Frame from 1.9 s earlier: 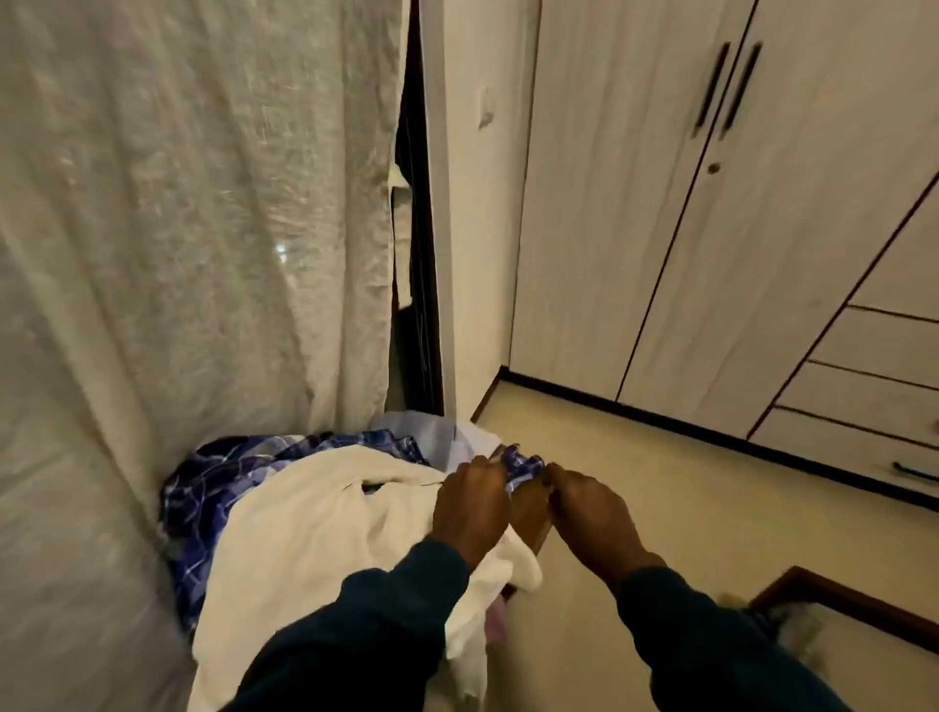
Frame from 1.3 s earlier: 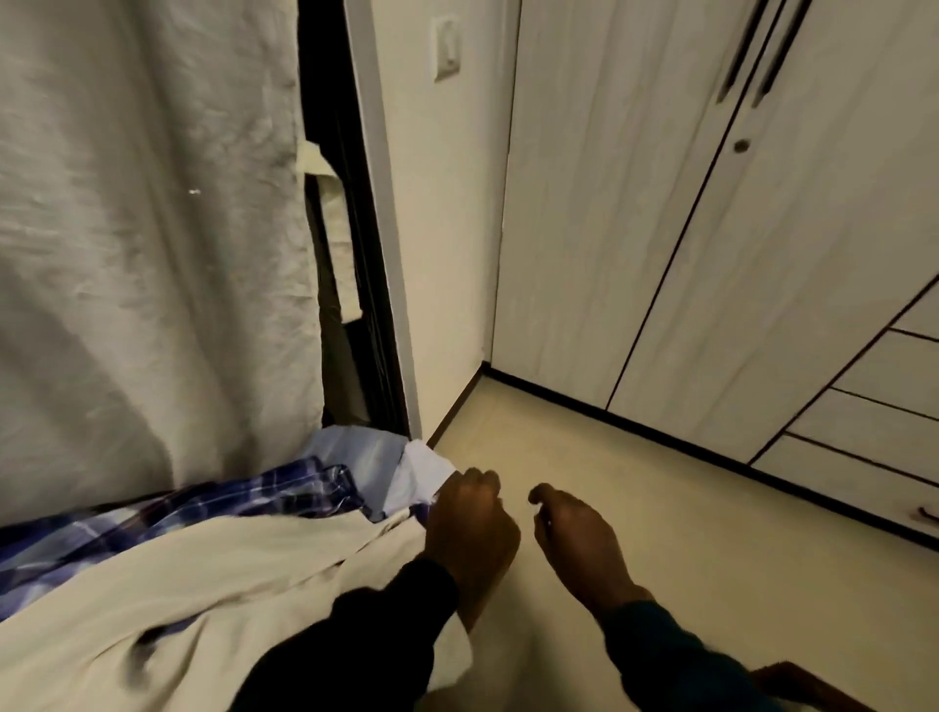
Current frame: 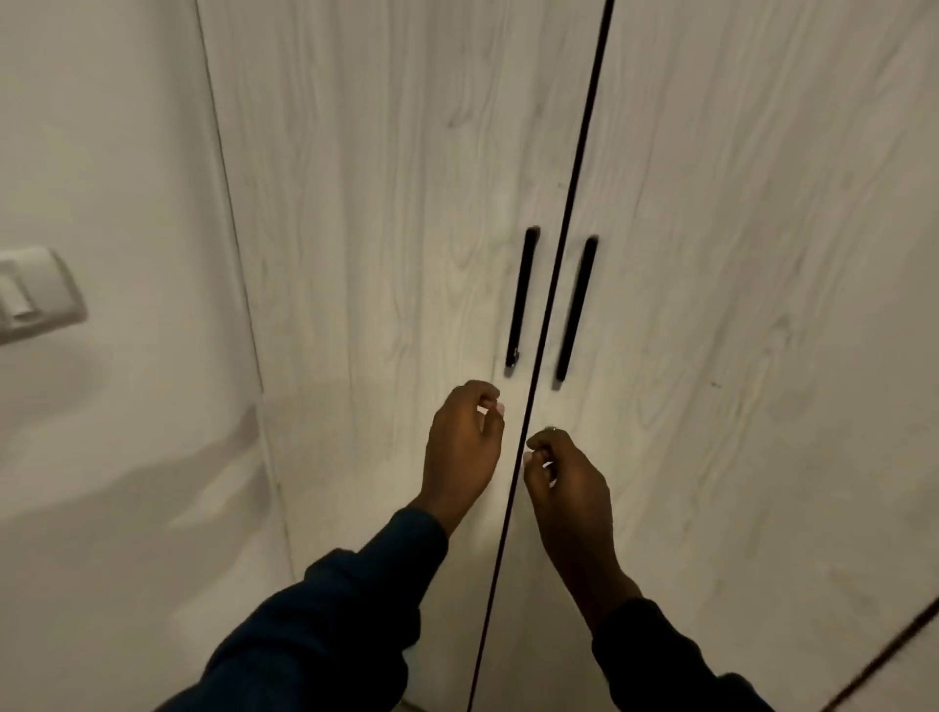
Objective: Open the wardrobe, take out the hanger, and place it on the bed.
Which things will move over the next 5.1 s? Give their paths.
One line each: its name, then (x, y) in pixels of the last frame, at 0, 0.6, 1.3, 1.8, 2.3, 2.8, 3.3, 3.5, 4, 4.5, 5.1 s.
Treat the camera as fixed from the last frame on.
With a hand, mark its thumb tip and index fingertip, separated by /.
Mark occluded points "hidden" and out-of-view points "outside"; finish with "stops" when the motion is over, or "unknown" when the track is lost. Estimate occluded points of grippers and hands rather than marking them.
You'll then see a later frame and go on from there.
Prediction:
left wardrobe door: (403, 294) (421, 244) (264, 256) outside outside outside outside (251, 310) stops
right wardrobe door: (734, 338) (734, 338) (734, 338) (734, 338) (734, 338) (734, 338) (734, 338) (734, 338) (734, 338) (734, 338) (745, 302)
left hand: (495, 402)/(499, 393) (529, 295)/(531, 304) (313, 376)/(318, 360) (13, 474)/outside outside outside outside outside (163, 424)/(172, 420) (476, 361)/(487, 361) (549, 311)/(565, 305)
right hand: (532, 451)/(527, 443) (552, 328)/(547, 318) (350, 396)/(345, 371) (48, 453)/(46, 400) outside outside outside outside (188, 361)/(178, 348) (499, 320)/(518, 303) (564, 300)/(570, 294)

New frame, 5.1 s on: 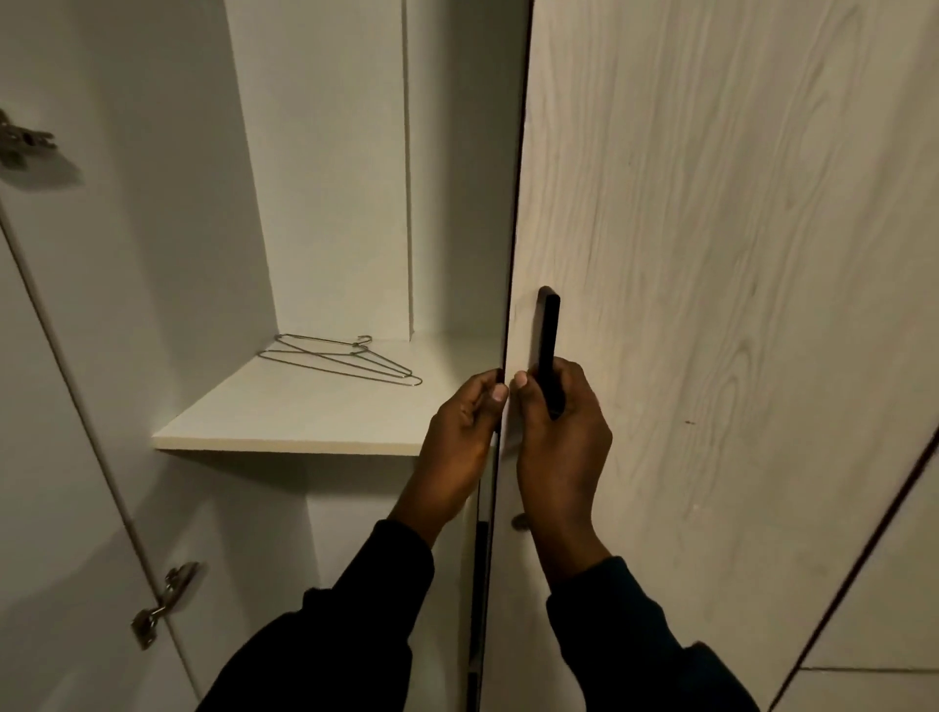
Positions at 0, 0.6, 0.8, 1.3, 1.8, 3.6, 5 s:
right wardrobe door: (704, 338) (890, 383) outside outside outside (859, 612) hidden
pair of wire hangers: (343, 360) (343, 360) (343, 360) (343, 360) (343, 360) (343, 360) (360, 374)
left hand: (505, 383)/(514, 366) outside/(813, 682) outside unknown
right hand: (526, 370)/(531, 362) (897, 692)/outside outside unknown

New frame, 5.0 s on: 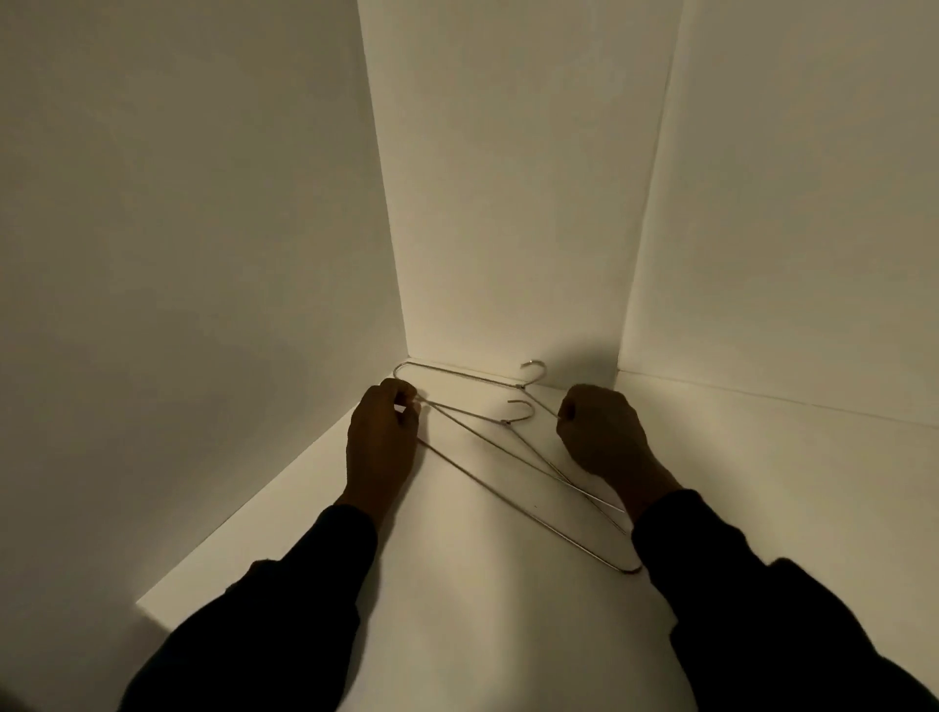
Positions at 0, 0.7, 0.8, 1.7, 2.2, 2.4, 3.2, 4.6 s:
pair of wire hangers: (514, 455) (575, 416) (562, 420) (519, 351) (341, 528) outside hidden hidden
left hand: (411, 405)/(414, 400) (426, 400)/(426, 402) (424, 391)/(427, 392) (336, 398)/(343, 389) (196, 662)/(198, 625) outside unknown
right hand: (567, 416)/(567, 415) (671, 386)/(661, 412) (683, 400)/(661, 421) (605, 314)/(591, 318) (478, 384)/(469, 380) outside unknown

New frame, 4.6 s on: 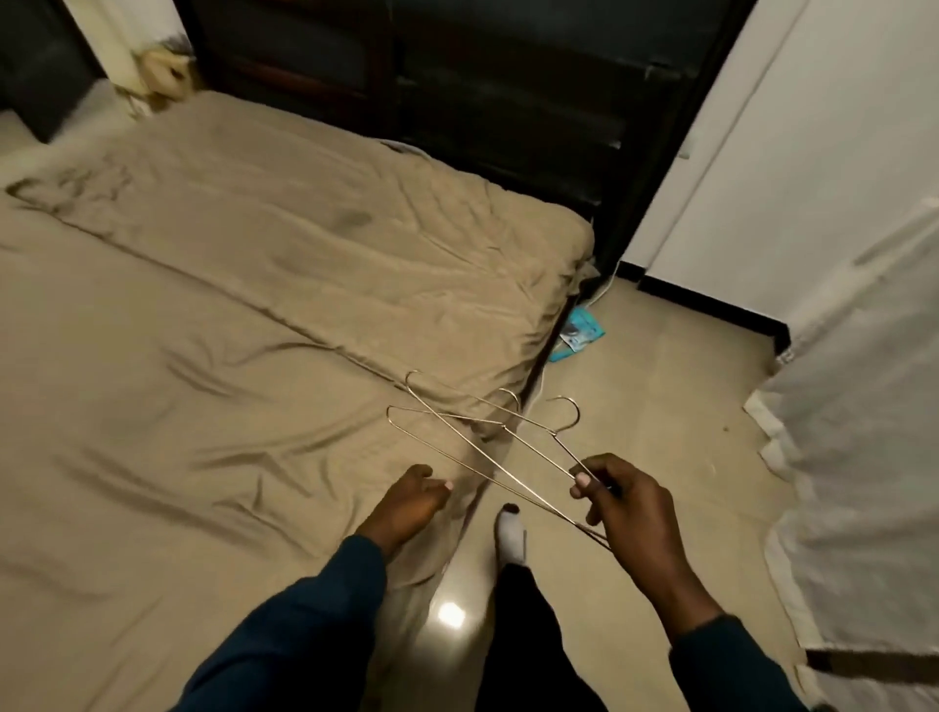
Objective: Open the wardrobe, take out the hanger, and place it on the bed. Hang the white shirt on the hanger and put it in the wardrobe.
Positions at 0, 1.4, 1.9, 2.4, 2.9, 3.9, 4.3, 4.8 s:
pair of wire hangers: (506, 448) (463, 338) (470, 330) (470, 330) (470, 330) hidden hidden hidden
left hand: (457, 489)/(437, 476) (453, 372)/(445, 372) (458, 373)/(440, 367) (495, 417)/(473, 412) (492, 412)/(475, 396) outside outside outside
right hand: (583, 483)/(573, 483) (513, 340)/(499, 332) (513, 341)/(497, 332) (544, 353)/(528, 346) (574, 381)/(559, 373) outside outside outside

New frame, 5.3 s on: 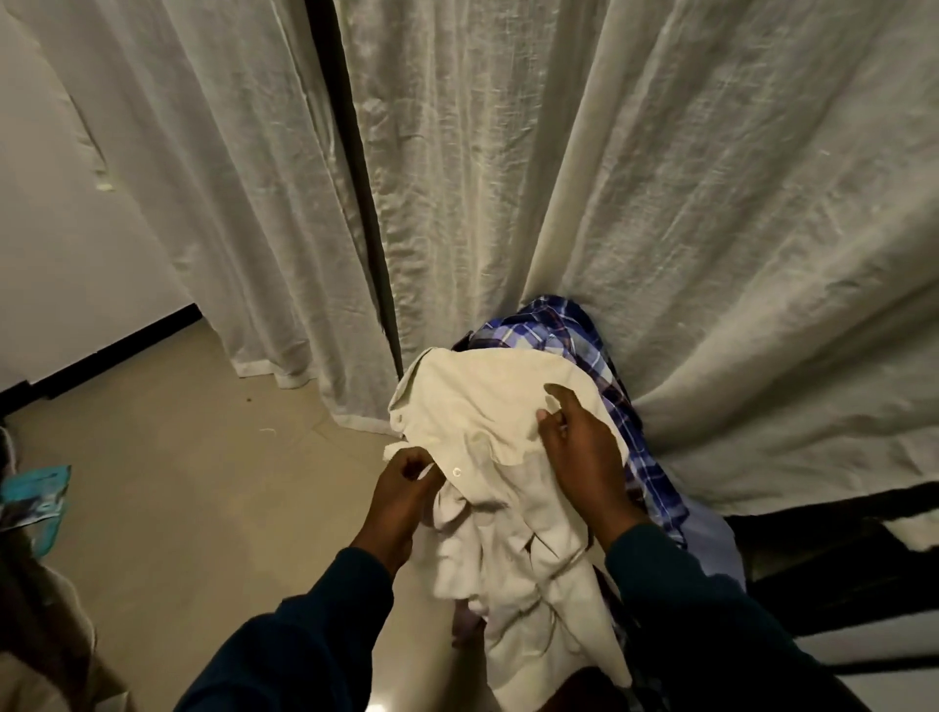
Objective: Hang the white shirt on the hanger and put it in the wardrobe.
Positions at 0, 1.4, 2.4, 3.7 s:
white shirt: (506, 492) (476, 489) (582, 421) outside
left hand: (445, 466)/(438, 469) (451, 413)/(470, 345) (500, 258)/(533, 217) outside
right hand: (541, 411)/(545, 387) (488, 404)/(488, 382) (863, 324)/(832, 288) unknown

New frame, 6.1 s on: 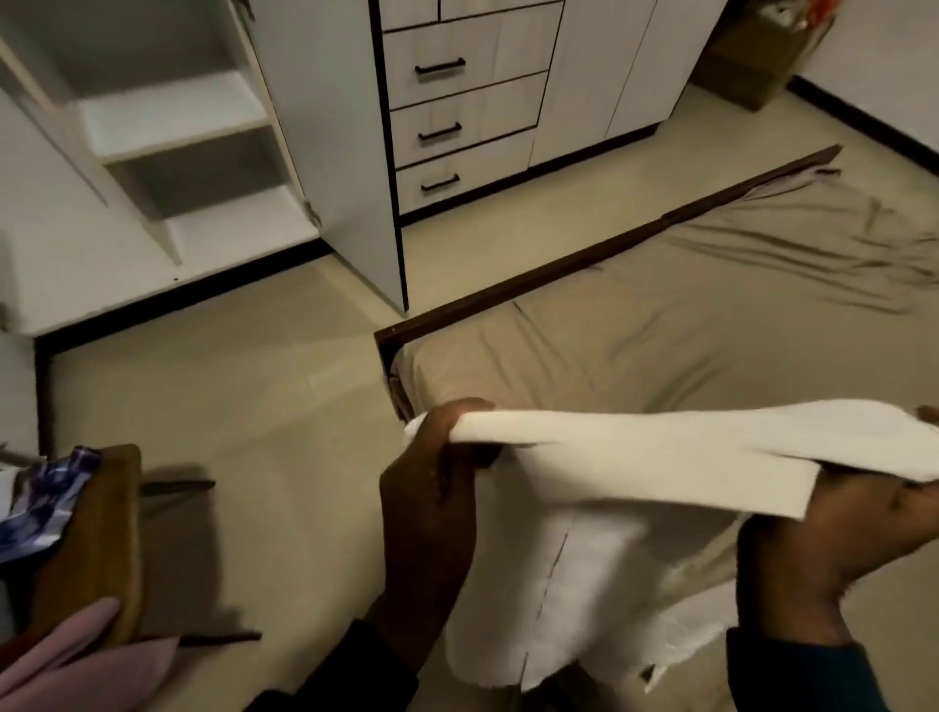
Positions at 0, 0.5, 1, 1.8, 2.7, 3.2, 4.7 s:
white shirt: hidden hidden hidden (525, 421) (594, 453) (595, 442) (561, 449)

